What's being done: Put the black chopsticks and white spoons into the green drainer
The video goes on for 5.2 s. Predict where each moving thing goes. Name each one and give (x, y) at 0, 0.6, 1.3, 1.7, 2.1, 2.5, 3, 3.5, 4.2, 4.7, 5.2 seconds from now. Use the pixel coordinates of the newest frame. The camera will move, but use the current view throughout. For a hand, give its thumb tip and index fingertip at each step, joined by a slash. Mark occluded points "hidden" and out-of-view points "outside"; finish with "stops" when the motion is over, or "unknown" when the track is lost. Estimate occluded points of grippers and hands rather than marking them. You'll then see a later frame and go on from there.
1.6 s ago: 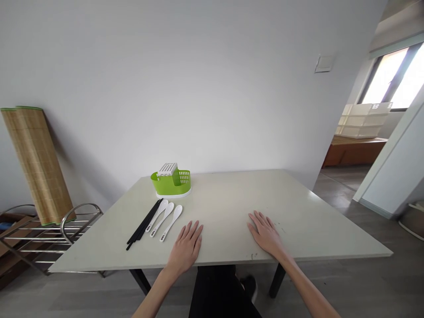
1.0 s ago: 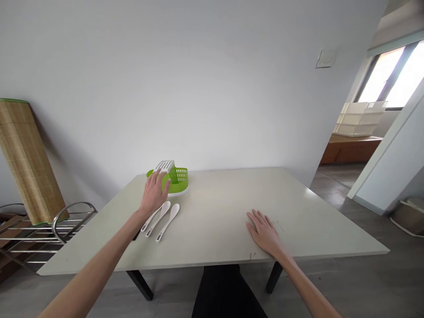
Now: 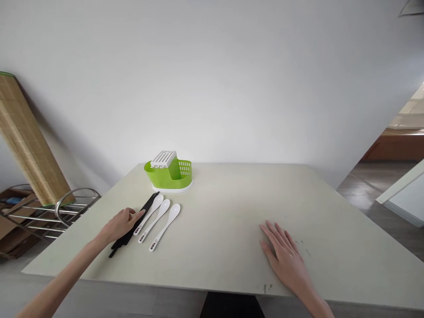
pair of black chopsticks: (136, 223) (132, 224) (134, 211) (182, 200) (209, 211) (215, 211) (208, 228) stops
white spoon: (166, 226) (166, 226) (166, 226) (166, 226) (166, 226) (166, 226) (166, 226) (172, 219) (175, 213) (242, 219) (249, 225)
white spoon: (155, 220) (155, 220) (155, 220) (155, 220) (155, 220) (155, 220) (155, 220) (164, 212) (174, 209) (240, 213) (245, 216)
white spoon: (150, 214) (150, 214) (150, 214) (150, 214) (150, 214) (150, 214) (150, 214) (157, 207) (172, 207) (239, 211) (243, 214)
left hand: (143, 213)/(135, 216) (140, 222)/(134, 222) (132, 219)/(131, 220) (180, 206)/(176, 209) (207, 224)/(207, 219) (210, 226)/(212, 221) (188, 216)/(178, 213) (173, 222)/(152, 209) (174, 218)/(167, 225) (238, 223)/(233, 226) (246, 229)/(241, 227)

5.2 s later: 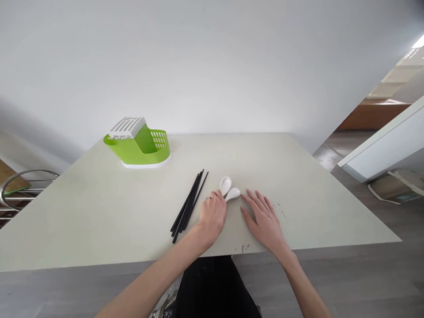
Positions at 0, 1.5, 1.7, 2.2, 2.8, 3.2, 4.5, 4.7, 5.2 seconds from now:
green drainer: (139, 146) (194, 145) (208, 145) stops
pair of black chopsticks: (186, 202) (186, 202) (186, 202) (186, 202) (183, 204) (184, 203) (164, 210) (173, 229) (196, 243)
white spoon: (228, 197) (218, 202) stops
white spoon: (224, 189) (213, 196) stops
white spoon: (223, 187) (217, 204) stops
left hand: (224, 202)/(220, 199) (202, 128)/(197, 121) (224, 133)/(215, 121) (187, 185)/(182, 183) (183, 206)/(179, 210) (180, 204)/(179, 208) (160, 215)/(156, 225) (174, 233)/(164, 243) (192, 262)/(190, 273)
right hand: (243, 210)/(241, 194) (242, 210)/(241, 195) (243, 209)/(240, 195) (243, 209)/(241, 195) (243, 210)/(240, 194) (243, 210)/(240, 194) (245, 211)/(244, 198) (240, 211)/(232, 205) (198, 213)/(193, 229)

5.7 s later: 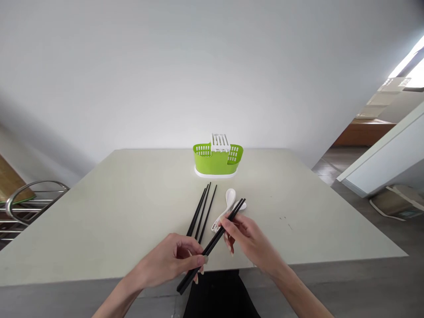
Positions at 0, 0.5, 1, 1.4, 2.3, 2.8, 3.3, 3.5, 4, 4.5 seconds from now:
green drainer: (217, 159) (217, 159) (223, 161) (226, 165) stops
pair of black chopsticks: (212, 246) (258, 199) (267, 202) (271, 157) (209, 146) (212, 143) stops
pair of black chopsticks: (197, 214) (197, 214) (197, 214) (197, 214) (197, 214) (189, 216) (175, 217) (195, 205) (212, 225) (199, 213)
left hand: (210, 260)/(202, 271) (208, 168)/(205, 158) (216, 172)/(216, 157) (202, 168)/(204, 159) (194, 211)/(191, 214) (191, 211)/(187, 214) (178, 210)/(172, 216) (194, 200)/(190, 202) (203, 205)/(204, 205) (199, 211)/(200, 211)
right hand: (223, 220)/(220, 231) (274, 190)/(265, 197) (281, 192)/(271, 200) (280, 147)/(269, 157) (206, 141)/(212, 145) (235, 158)/(228, 157) (271, 274)/(263, 281) (240, 269)/(232, 266) (225, 259)/(212, 249) (220, 245)/(209, 235)

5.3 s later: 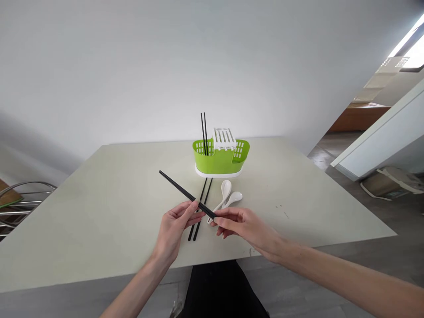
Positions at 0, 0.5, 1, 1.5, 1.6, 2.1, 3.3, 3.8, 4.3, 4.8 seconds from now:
pair of black chopsticks: (188, 195) (190, 187) (175, 120) (194, 131) (196, 132) (201, 133) stops
pair of black chopsticks: (201, 208) (201, 208) (201, 208) (201, 208) (201, 208) (201, 208) (169, 200) (198, 189) (190, 187) (176, 154)
left hand: (199, 203)/(200, 207) (187, 176)/(191, 181) (175, 110)/(175, 120) (203, 129)/(196, 130) (204, 131)/(197, 132) (206, 131)/(198, 131) (154, 207)/(163, 211) (199, 185)/(196, 184) (186, 179)/(186, 183) (172, 146)/(170, 153)
right hand: (213, 218)/(209, 219) (225, 210)/(219, 211) (266, 205)/(261, 207) (269, 206)/(263, 209) (268, 206)/(262, 209) (267, 206)/(262, 209) (268, 208)/(263, 209) (208, 228)/(193, 220) (209, 218)/(202, 233) (231, 208)/(223, 194)

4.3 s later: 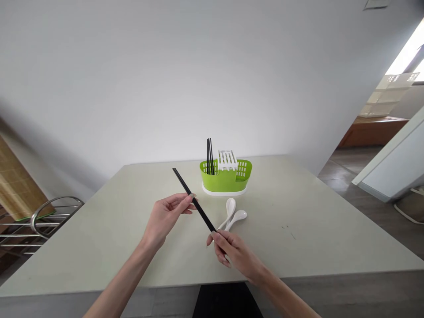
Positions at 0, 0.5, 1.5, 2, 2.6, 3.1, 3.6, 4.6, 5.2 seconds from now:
pair of black chopsticks: (196, 203) (188, 174) (204, 154) stops
white spoon: (234, 220) (234, 220) (234, 220) (234, 220) (234, 223) (217, 154) (210, 165) (201, 166) (201, 166)
left hand: (193, 197)/(194, 199) (183, 169)/(182, 173) (204, 156)/(202, 158) (182, 209)/(182, 214) (174, 227)/(174, 233) (174, 229)/(174, 237) (175, 230)/(175, 238) (178, 230)/(177, 237) (180, 229)/(178, 236)
right hand: (213, 232)/(207, 248) (233, 224)/(227, 210) (273, 219)/(269, 215) (254, 221)/(249, 208) (255, 221)/(248, 223) (230, 153)/(229, 157) (209, 168)/(207, 168) (237, 202)/(244, 204) (235, 213)/(239, 212)

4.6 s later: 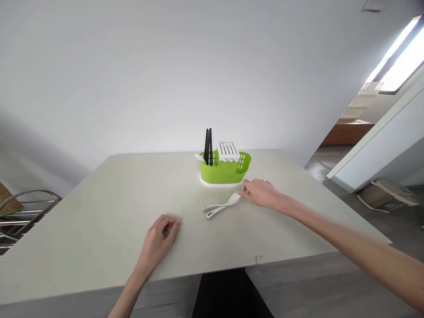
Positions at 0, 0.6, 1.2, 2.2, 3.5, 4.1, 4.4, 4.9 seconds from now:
white spoon: (221, 204) (224, 207) (232, 169) (203, 161) stops
white spoon: (224, 207) (224, 207) (224, 207) (224, 207) (216, 148) (208, 162) stops
right hand: (238, 192)/(244, 194) (235, 203)/(239, 202) (246, 165)/(250, 172) (204, 165)/(208, 165) (222, 139)/(223, 141) (215, 159)/(213, 163) (214, 165)/(212, 166) (253, 190)/(247, 185)

